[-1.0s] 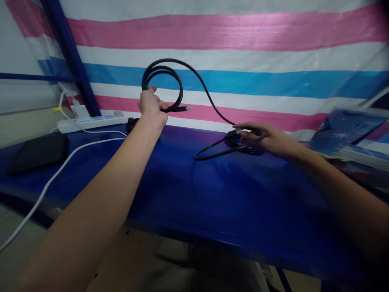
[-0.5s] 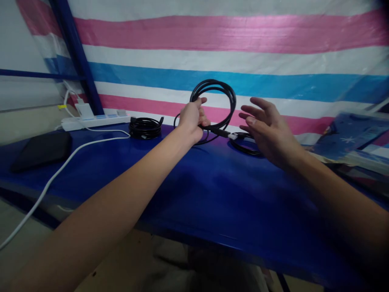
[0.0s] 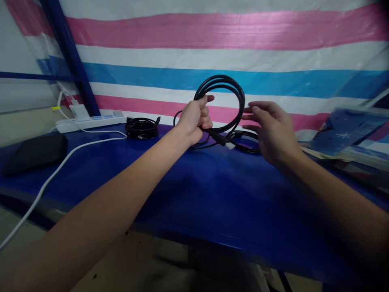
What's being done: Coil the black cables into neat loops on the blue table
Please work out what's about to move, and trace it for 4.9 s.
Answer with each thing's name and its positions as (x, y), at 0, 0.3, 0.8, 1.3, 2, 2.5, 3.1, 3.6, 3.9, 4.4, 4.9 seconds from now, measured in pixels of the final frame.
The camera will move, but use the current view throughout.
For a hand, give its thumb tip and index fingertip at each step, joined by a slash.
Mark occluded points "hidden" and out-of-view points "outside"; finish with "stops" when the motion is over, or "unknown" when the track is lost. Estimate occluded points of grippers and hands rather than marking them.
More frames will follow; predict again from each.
black HDMI cable: (219, 107) (225, 113) (240, 105) (241, 135) (241, 134) (262, 120) (240, 139) (244, 143) (247, 137) (269, 114) (255, 115)
left hand: (209, 95)/(212, 99) (213, 99)/(218, 102) (224, 111)/(225, 106) (261, 115)/(258, 120) (233, 99)/(217, 120) (214, 111)/(214, 119) (238, 105)/(238, 128) (246, 111)/(238, 133) (257, 96)/(236, 129) (223, 84)/(224, 114) (290, 155)/(285, 151)
right hand: (250, 108)/(249, 105) (257, 101)/(228, 112) (215, 134)/(216, 119) (239, 116)/(245, 123) (239, 114)/(243, 123) (266, 99)/(285, 113) (236, 126)/(246, 134) (253, 120)/(254, 109) (255, 119)/(245, 120) (275, 99)/(272, 98) (266, 107)/(263, 105)

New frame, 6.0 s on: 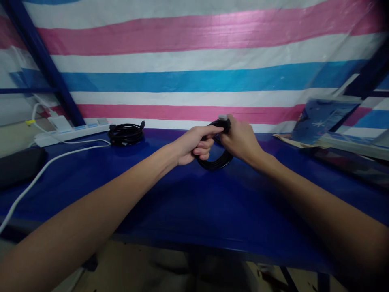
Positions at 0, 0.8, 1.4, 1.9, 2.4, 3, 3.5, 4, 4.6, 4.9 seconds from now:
black HDMI cable: (215, 146) (215, 138) (218, 140) (218, 146) (221, 147) (233, 137) (234, 141) (235, 145) (229, 151) (229, 151)
left hand: (225, 129)/(208, 138) (221, 133)/(202, 139) (213, 139)/(197, 140) (217, 150)/(200, 149) (219, 154)/(202, 151) (225, 155)/(221, 151) (227, 154)/(222, 157) (249, 129)/(218, 148) (243, 133)/(219, 154) (234, 147)/(226, 164)

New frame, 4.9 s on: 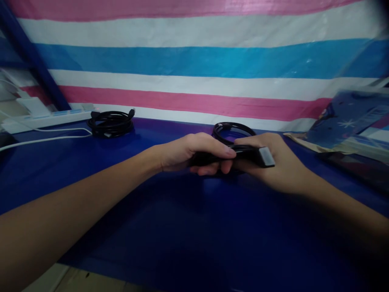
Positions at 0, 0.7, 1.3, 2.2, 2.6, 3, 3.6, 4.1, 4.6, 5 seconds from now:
black HDMI cable: (231, 156) (234, 165) (238, 148) (239, 146) (241, 147) stops
left hand: (239, 152)/(225, 175) (230, 179)/(219, 175) (228, 157)/(220, 149) (218, 141)/(220, 135) (223, 149)/(222, 148) (222, 148)/(220, 151) (225, 148)/(229, 152) (230, 147)/(230, 148) (234, 148)/(230, 148) (234, 151)/(230, 150)
right hand: (228, 160)/(235, 170) (242, 166)/(249, 170) (246, 152)/(247, 155) (250, 148)/(249, 152) (249, 150)/(250, 153) (248, 150)/(249, 154) (248, 152)/(249, 155) stops

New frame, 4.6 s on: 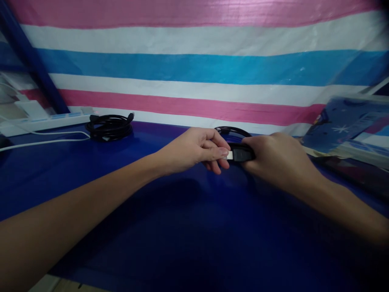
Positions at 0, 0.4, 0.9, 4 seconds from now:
black HDMI cable: (238, 152) (240, 153) (240, 152) (113, 121)
left hand: (231, 153)/(228, 152) (232, 155)/(228, 154) (234, 154)/(229, 153) (109, 121)/(110, 111)
right hand: (246, 157)/(248, 160) (246, 159)/(249, 160) (244, 156)/(246, 159) (119, 120)/(120, 118)

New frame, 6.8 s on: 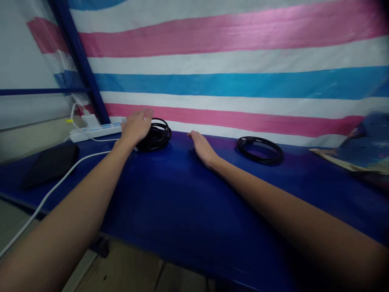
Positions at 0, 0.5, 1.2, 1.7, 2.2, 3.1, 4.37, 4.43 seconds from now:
black HDMI cable: (260, 150) (259, 150) (232, 161) (245, 166) (252, 166) (256, 144) (238, 157) (240, 160)
left hand: (153, 111)/(152, 113) (171, 115)/(168, 121) (222, 151)/(224, 143) (242, 143)/(241, 142) (251, 149)/(252, 128) (243, 126)/(234, 121) (293, 136)/(281, 155) (297, 135)/(282, 160)
right hand: (193, 131)/(186, 137) (264, 151)/(259, 146) (252, 161)/(249, 162) (265, 145)/(255, 137) (278, 146)/(265, 142) (243, 177)/(242, 148) (268, 155)/(268, 130) (270, 156)/(261, 136)

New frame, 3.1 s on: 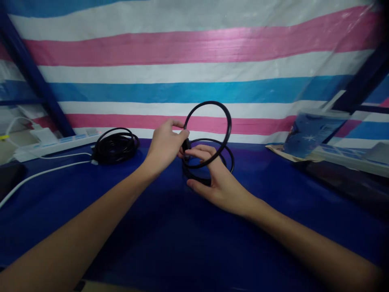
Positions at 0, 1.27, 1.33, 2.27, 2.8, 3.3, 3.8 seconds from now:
black HDMI cable: (208, 146) (197, 160) (198, 162) (225, 148) (223, 165) (243, 142) (229, 153)
left hand: (191, 131)/(187, 126) (223, 138)/(220, 155) (225, 137)/(221, 160) unknown
right hand: (191, 180)/(185, 152) (218, 156)/(217, 132) (219, 156)/(212, 138) (232, 130)/(230, 136) (220, 148)/(222, 152) (240, 134)/(236, 139) (226, 146)/(226, 136)

